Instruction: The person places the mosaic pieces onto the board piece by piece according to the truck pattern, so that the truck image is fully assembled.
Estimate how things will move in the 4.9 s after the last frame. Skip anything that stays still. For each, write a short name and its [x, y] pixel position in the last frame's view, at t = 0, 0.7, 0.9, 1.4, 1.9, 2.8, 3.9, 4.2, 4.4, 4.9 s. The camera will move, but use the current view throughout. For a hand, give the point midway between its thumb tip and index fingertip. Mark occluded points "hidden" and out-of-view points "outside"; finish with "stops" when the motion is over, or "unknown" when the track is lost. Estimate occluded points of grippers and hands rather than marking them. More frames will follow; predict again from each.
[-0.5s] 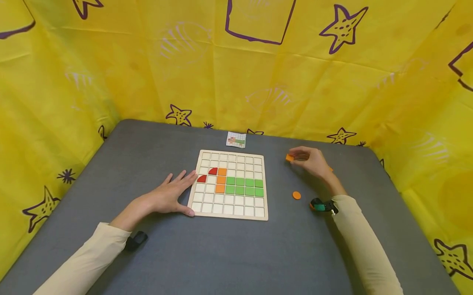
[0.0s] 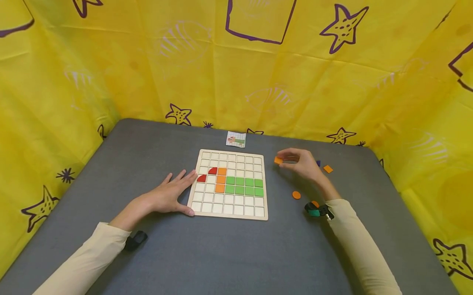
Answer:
orange square tile: [279, 161] [261, 165] [255, 168] [236, 175] [223, 179] [211, 187] stops
right hand: [277, 161] [260, 165] [252, 168] [232, 176] [219, 180] [205, 188] [239, 166] [261, 158] [276, 156] [303, 156]

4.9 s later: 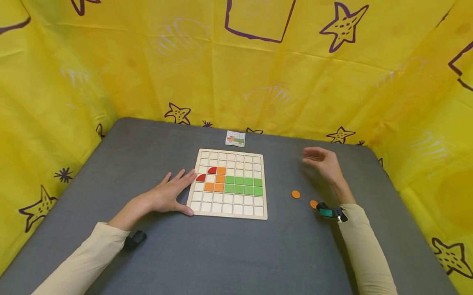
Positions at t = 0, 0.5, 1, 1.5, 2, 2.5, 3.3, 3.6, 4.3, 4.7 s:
orange square tile: [327, 168] [327, 168] [327, 168] [323, 167] [308, 165] [294, 166] [267, 169] [257, 172] [232, 177] [219, 183]
right hand: [302, 155] [320, 160] [325, 166] [320, 164] [306, 162] [291, 164] [262, 168] [252, 172] [225, 177] [211, 184]

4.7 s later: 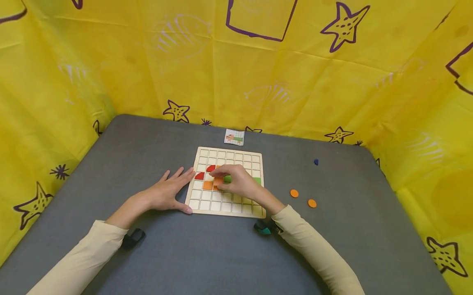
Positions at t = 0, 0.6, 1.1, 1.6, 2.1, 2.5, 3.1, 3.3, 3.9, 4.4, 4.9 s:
orange square tile: [218, 182] [204, 185] [198, 184] stops
right hand: [210, 182] [195, 186] [187, 186] [188, 185] [202, 176] [228, 166] [262, 162] [272, 159] [299, 154] [314, 159] [313, 161]

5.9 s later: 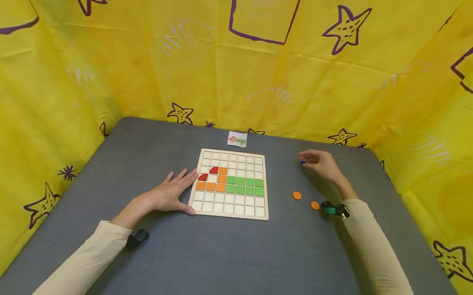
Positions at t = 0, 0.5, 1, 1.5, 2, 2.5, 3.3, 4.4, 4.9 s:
blue semicircle tile: [303, 162] [290, 161] [277, 162] [268, 163] [252, 165] [236, 166] [217, 173] [212, 180] [212, 180]
right hand: [300, 160] [287, 160] [274, 161] [263, 162] [246, 165] [230, 167] [210, 173] [205, 176] [224, 172]

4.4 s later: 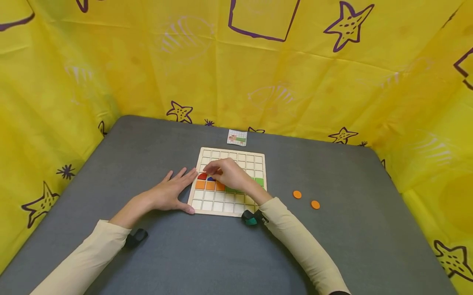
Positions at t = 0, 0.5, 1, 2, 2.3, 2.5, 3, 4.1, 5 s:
orange round tile: [297, 194] [297, 194] [297, 194] [297, 194] [297, 194] [297, 194] [296, 194] [270, 189] [238, 189]
right hand: [204, 175] [224, 172] [247, 172] [282, 185] [290, 190] [292, 193] [293, 195] [265, 190] [232, 192]

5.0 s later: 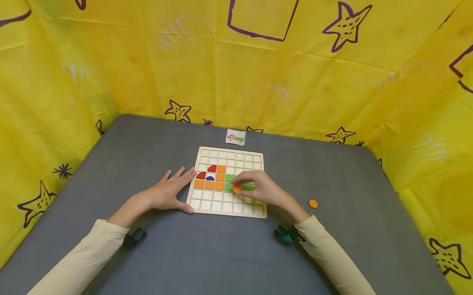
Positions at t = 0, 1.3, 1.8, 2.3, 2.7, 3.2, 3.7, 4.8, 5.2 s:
orange round tile: [237, 188] [207, 195] stops
orange round tile: [313, 203] [313, 203] [313, 203] [313, 203] [313, 203] [313, 203] [313, 203] [299, 196] [283, 192]
right hand: [231, 191] [198, 199] [199, 197] [221, 192] [243, 189] [277, 188] [300, 193] [295, 196] [279, 193]

